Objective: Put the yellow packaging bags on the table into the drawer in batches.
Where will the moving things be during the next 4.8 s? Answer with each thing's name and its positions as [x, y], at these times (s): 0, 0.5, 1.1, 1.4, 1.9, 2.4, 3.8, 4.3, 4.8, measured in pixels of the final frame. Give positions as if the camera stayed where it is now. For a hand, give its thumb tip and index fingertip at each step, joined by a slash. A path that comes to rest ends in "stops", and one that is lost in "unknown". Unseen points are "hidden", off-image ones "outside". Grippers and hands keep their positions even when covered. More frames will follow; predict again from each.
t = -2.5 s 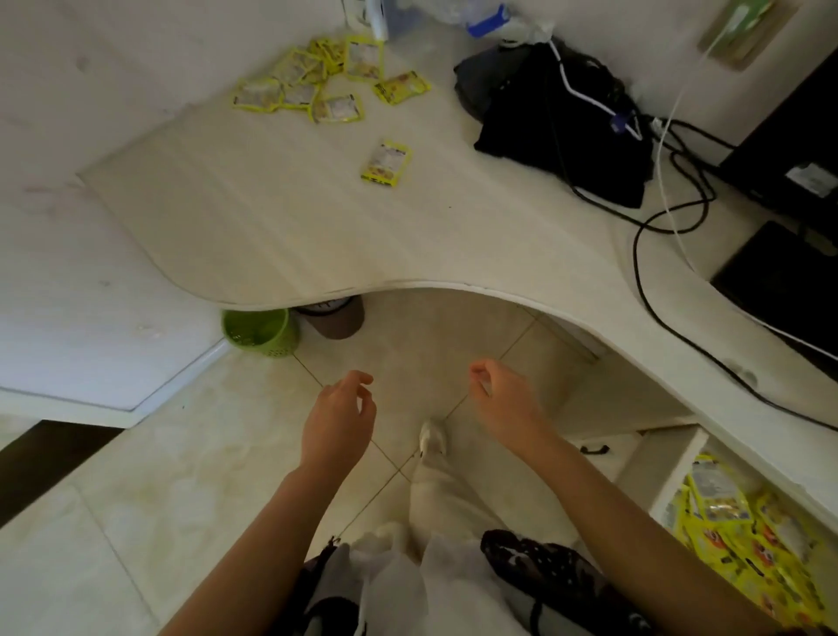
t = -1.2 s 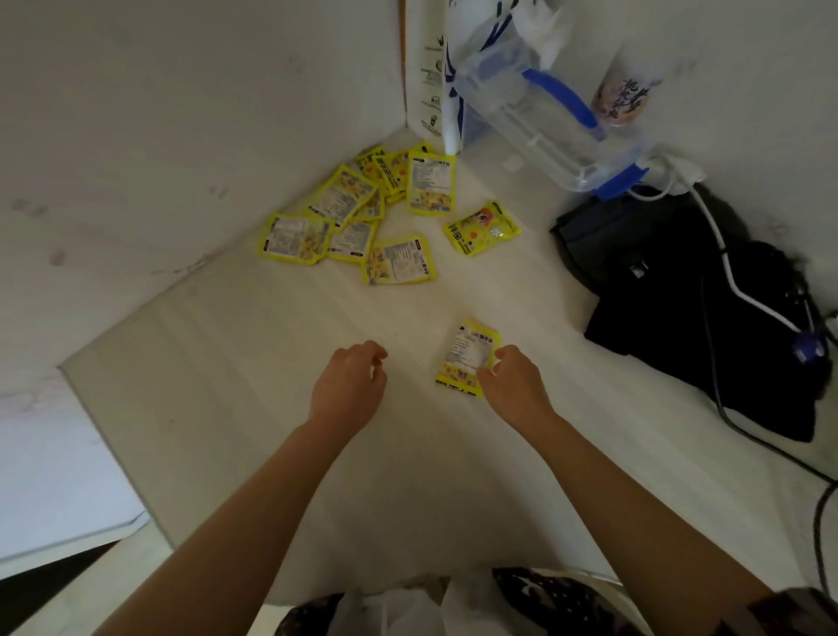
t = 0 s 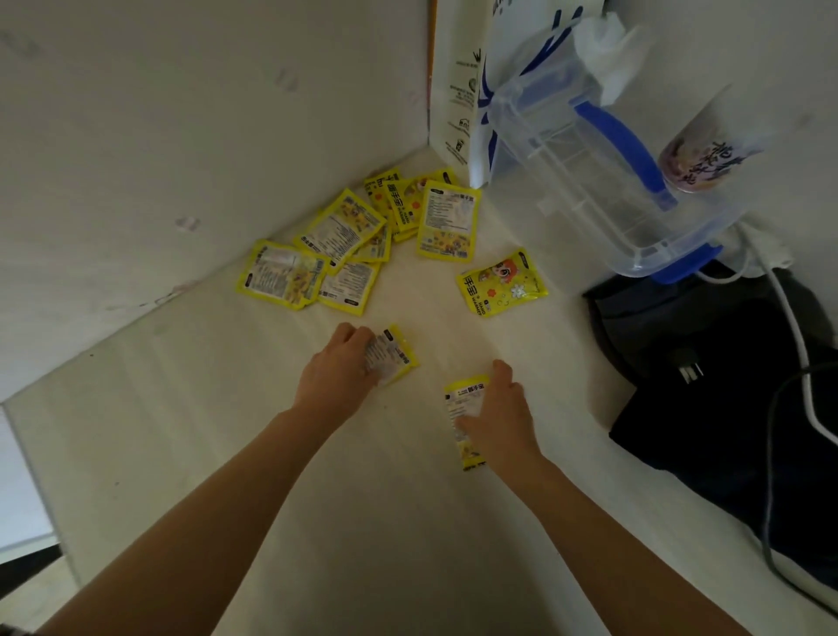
yellow packets bunch: [471, 420] [493, 276] [488, 300] [479, 321] [463, 211] [455, 222] outside outside outside
yellow packets bunch: [385, 357] [289, 280] [301, 315] [308, 314] [353, 214] [355, 240] [383, 583] outside outside
left hand: [384, 364]/[370, 338] [280, 301]/[279, 268] [295, 331]/[278, 295] [306, 330]/[287, 304] [359, 224]/[340, 214] [369, 247]/[333, 222] [383, 595]/[376, 590] outside outside
right hand: [456, 418]/[492, 362] [508, 281]/[505, 265] [490, 308]/[499, 280] [473, 331]/[485, 298] [454, 211]/[459, 205] [447, 218]/[455, 216] outside/[480, 628] outside outside

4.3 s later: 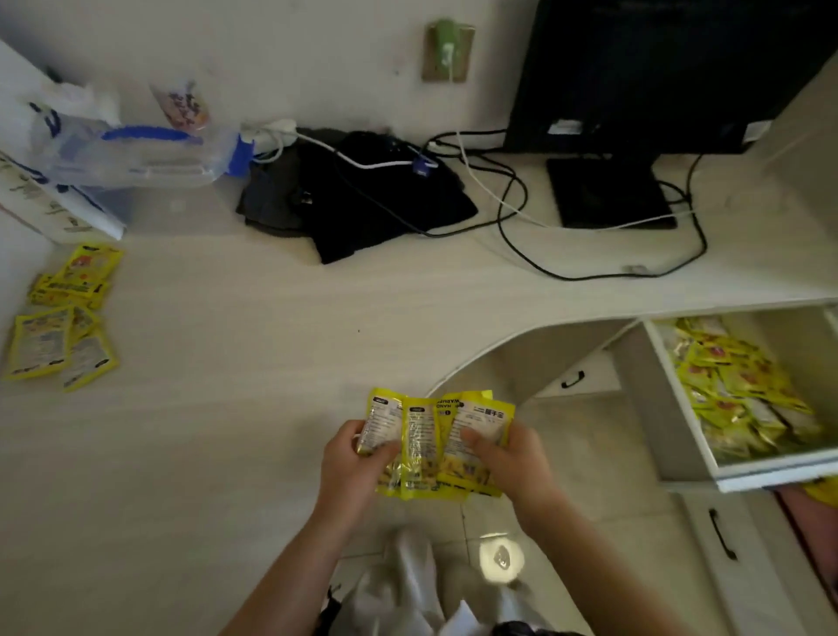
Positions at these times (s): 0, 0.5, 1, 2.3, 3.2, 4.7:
yellow packets bunch: [474, 443] [704, 566] outside outside hidden hidden
yellow packets bunch: [394, 438] [600, 517] [772, 554] [772, 390] [724, 373] hidden
left hand: [398, 443]/[386, 429] [615, 529]/[608, 511] [795, 568]/[791, 553] [797, 382]/[768, 378] [699, 364]/[704, 360] [705, 591]/[677, 573]
right hand: [462, 436]/[464, 430] [697, 552]/[691, 542] outside outside/[827, 374] [780, 350]/[794, 349] [732, 495]/[700, 482]

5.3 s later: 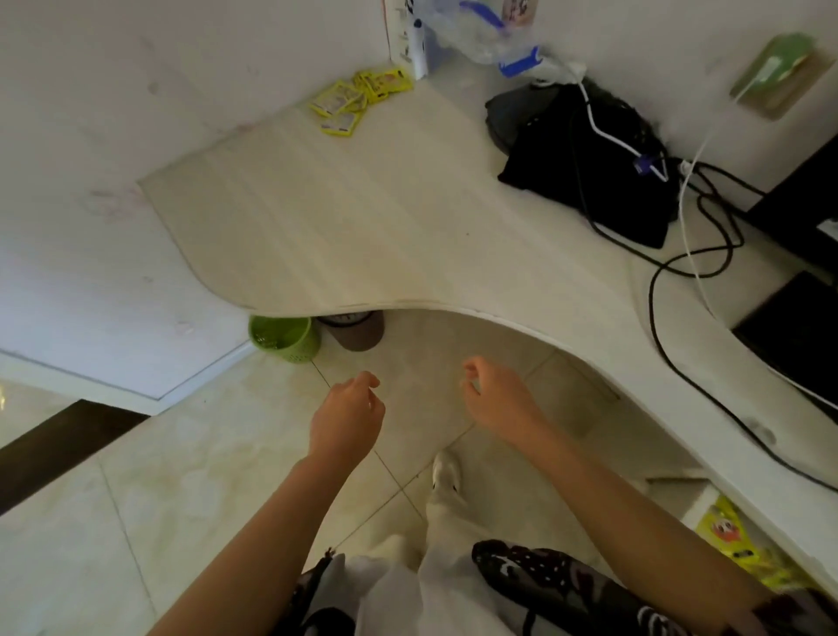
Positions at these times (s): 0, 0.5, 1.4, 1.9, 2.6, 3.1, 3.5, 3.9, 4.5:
yellow packets bunch, white label side up: [338, 104] [338, 104] [338, 104] [342, 99] [349, 144] [345, 183] [327, 188] [344, 182] [336, 179]
yellow packets bunch, cartoon side up: [384, 84] [384, 84] [384, 84] [383, 80] [393, 130] [393, 171] [418, 174] [382, 151] [381, 153]
left hand: [374, 392]/[375, 378] [372, 277]/[373, 272] [324, 152]/[326, 148] [345, 105]/[338, 87] [356, 149]/[345, 119] [334, 173]/[330, 166] [306, 183]/[301, 160] [328, 158]/[331, 158] [323, 159]/[319, 158]
right hand: [465, 376]/[465, 361] [450, 244]/[448, 241] [390, 129]/[393, 131] [374, 82]/[377, 70] [371, 136]/[370, 119] [400, 163]/[405, 139] [406, 172]/[425, 164] [375, 132]/[383, 145] [379, 133]/[391, 135]

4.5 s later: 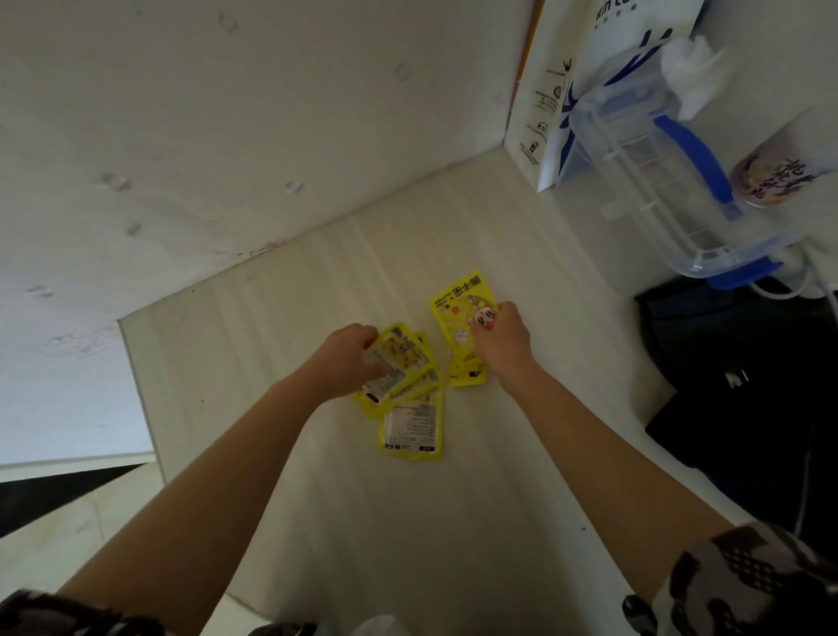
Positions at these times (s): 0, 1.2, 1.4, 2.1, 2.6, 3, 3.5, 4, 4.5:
yellow packets bunch, white label side up: [397, 370] [370, 446] [379, 461] [372, 561] outside outside outside outside outside
yellow packets bunch, cartoon side up: [466, 321] [450, 423] [464, 451] outside outside outside outside outside outside
left hand: [383, 363]/[377, 350] [374, 459]/[371, 441] [383, 477]/[385, 458] [362, 584]/[377, 570] outside outside outside outside outside
right hand: [474, 321]/[489, 315] [456, 425]/[457, 418] [475, 455]/[472, 442] outside outside outside outside outside outside

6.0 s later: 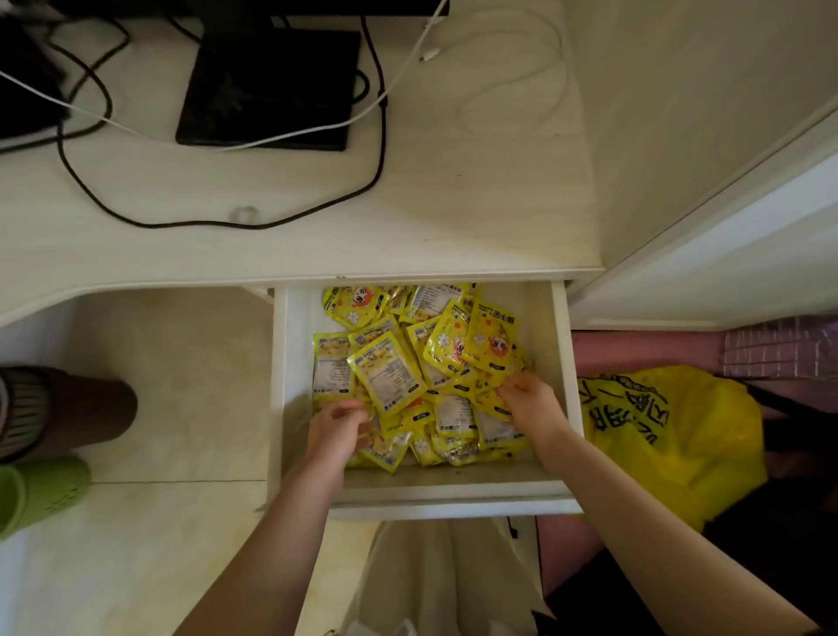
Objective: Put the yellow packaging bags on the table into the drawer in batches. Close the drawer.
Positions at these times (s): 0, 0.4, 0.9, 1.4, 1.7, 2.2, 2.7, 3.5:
white drawer with black handle: [424, 393] [424, 393] [424, 393] [426, 388] [427, 386] [422, 353] [422, 336] [416, 303]
left hand: [363, 412]/[366, 403] [361, 473]/[369, 464] [323, 532]/[327, 527] [334, 508]/[331, 503] [336, 505]/[331, 498] [332, 436]/[325, 432] [334, 379]/[331, 378] [332, 305]/[335, 285]
right hand: [505, 392]/[495, 379] [508, 452]/[491, 451] [519, 538]/[510, 533] [514, 498]/[515, 490] [517, 502]/[520, 491] [512, 436]/[514, 435] [504, 381]/[510, 380] [497, 305]/[497, 289]

